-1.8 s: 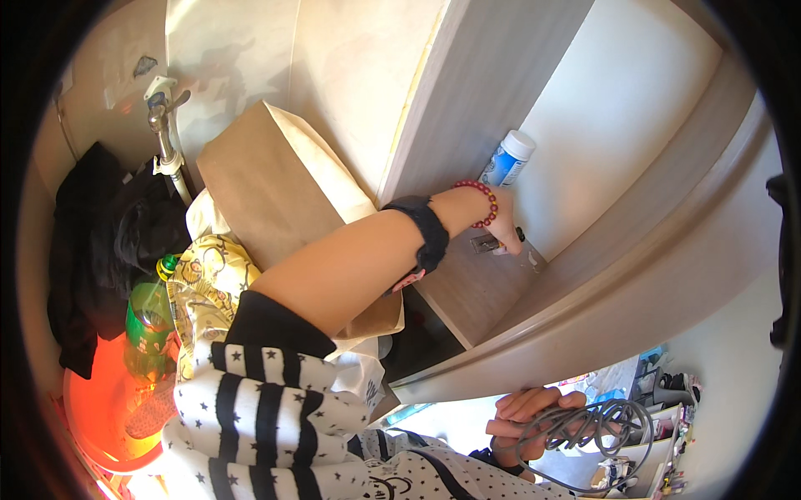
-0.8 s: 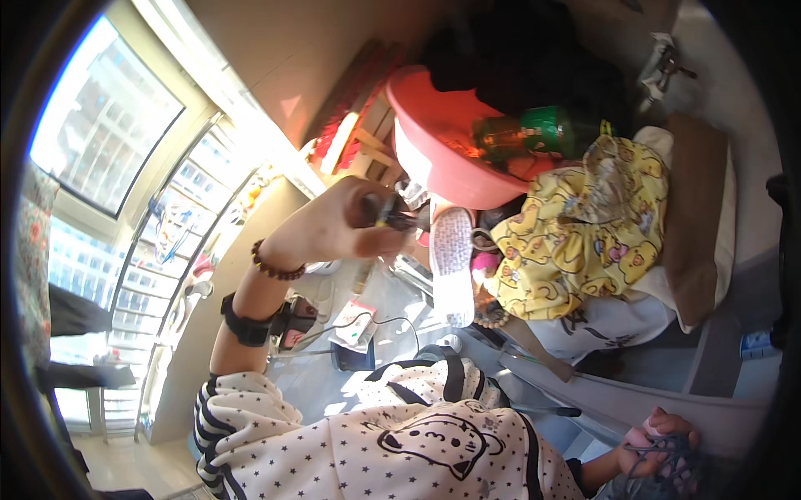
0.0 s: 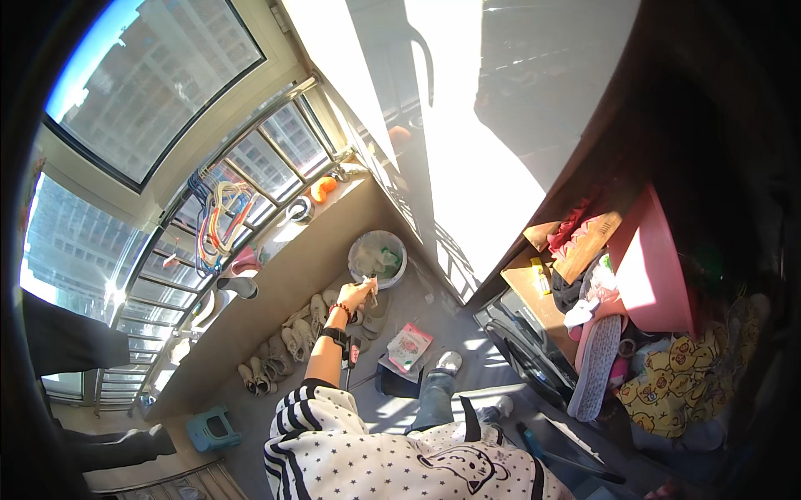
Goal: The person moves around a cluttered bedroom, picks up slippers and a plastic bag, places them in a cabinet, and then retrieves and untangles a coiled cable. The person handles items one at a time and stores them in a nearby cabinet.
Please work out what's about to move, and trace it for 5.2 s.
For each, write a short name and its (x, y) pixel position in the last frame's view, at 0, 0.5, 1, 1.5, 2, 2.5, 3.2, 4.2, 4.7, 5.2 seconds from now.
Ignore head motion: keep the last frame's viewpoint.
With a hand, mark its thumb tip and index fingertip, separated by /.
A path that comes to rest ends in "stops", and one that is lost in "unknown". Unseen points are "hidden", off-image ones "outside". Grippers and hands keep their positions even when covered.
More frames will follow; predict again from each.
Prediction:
left hand: (375, 280)/(373, 294) (378, 304)/(358, 307) (418, 391)/(424, 401) (482, 385)/(485, 383) (540, 456)/(550, 454) outside unknown
right hand: (671, 458)/(693, 446) (657, 453)/(677, 446) outside/(657, 490) outside outside outside outside unknown

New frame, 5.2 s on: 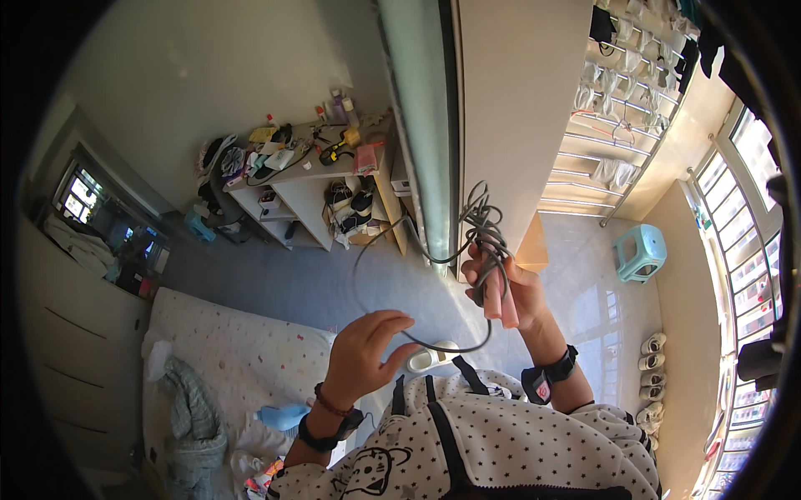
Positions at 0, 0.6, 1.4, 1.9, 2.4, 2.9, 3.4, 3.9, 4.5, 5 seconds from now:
gray jump rope with pink handles: (488, 252) (452, 239) (440, 263) (441, 257) (411, 280) (404, 286) (413, 271) (429, 283) (449, 285) (453, 296)
left hand: (416, 348)/(409, 325) (440, 314)/(425, 285) (384, 312)/(382, 309) (397, 324)/(397, 321) (397, 301)/(399, 290) (358, 277)/(365, 268) (298, 239)/(311, 246) (232, 226)/(239, 223) (163, 232)/(170, 224) (157, 241)/(155, 242)
right hand: (514, 257)/(468, 247) (490, 246)/(429, 239) (463, 275)/(426, 275) (460, 303)/(432, 290) (435, 312)/(427, 269) (450, 292)/(433, 268) (455, 301)/(452, 274) (472, 313)/(473, 291) (490, 314)/(490, 288) (485, 333)/(490, 306)

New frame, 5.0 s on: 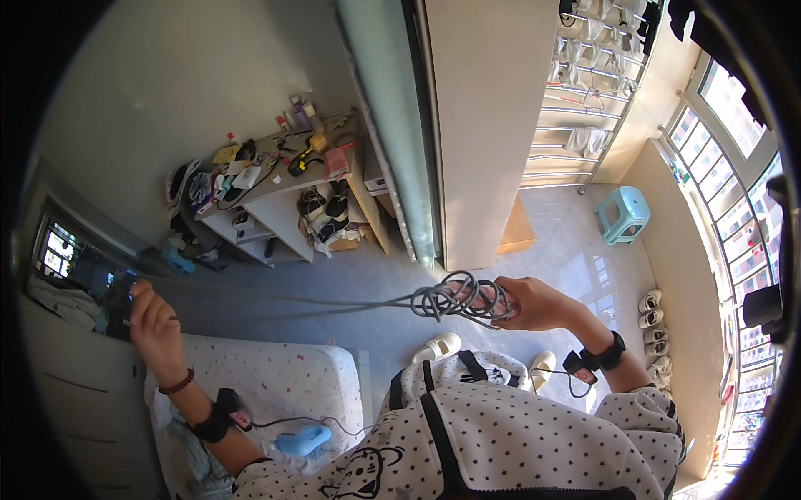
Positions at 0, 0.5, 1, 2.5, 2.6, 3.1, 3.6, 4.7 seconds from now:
gray jump rope with pink handles: (463, 297) (453, 335) (475, 319) (447, 262) (424, 269) (385, 285) (374, 294) (395, 290)
left hand: (135, 293)/(133, 295) (109, 291)/(112, 300) (137, 298)/(141, 304) (227, 284)/(230, 277) (298, 310)/(312, 308) (421, 311)/(416, 279) (402, 315)/(402, 289) (394, 295)/(418, 293)
right hand: (497, 326)/(496, 298) (496, 370)/(478, 325) (523, 344)/(512, 326) (489, 312)/(467, 306) (471, 301)/(455, 310) (446, 296)/(427, 303) (449, 323)/(451, 329) (450, 349)/(459, 346)

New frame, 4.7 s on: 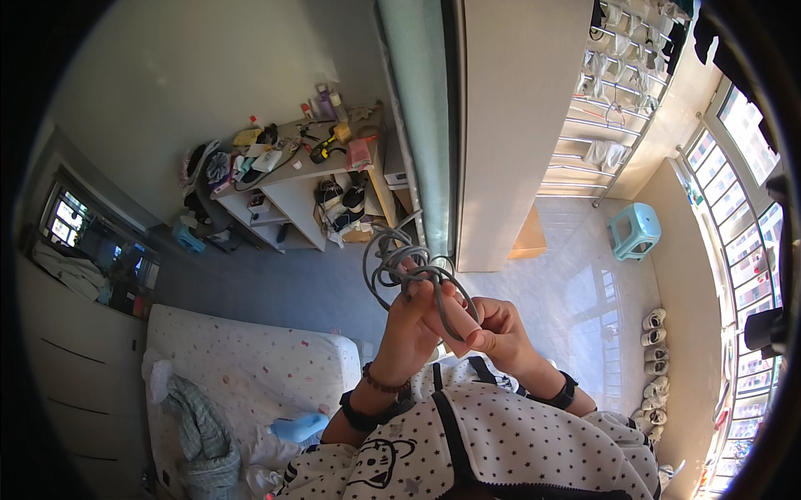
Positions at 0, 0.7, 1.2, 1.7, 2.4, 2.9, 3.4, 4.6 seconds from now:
gray jump rope with pink handles: (419, 278) (387, 276) (391, 273) (408, 274) (420, 256) (430, 256) (447, 259) (423, 285)
left hand: (418, 282)/(441, 283) (417, 300)/(414, 271) (418, 294)/(405, 252) (435, 304)/(436, 285) (424, 290)/(427, 278) (427, 281)/(427, 270) (443, 300)/(419, 274) (411, 330)/(416, 327)
right hand: (469, 338)/(477, 337) (460, 353)/(483, 353) (466, 339)/(487, 347) (493, 297)/(494, 309) (511, 248)/(509, 244) (435, 309)/(429, 320) (438, 316)/(433, 301) (447, 331)/(437, 304)

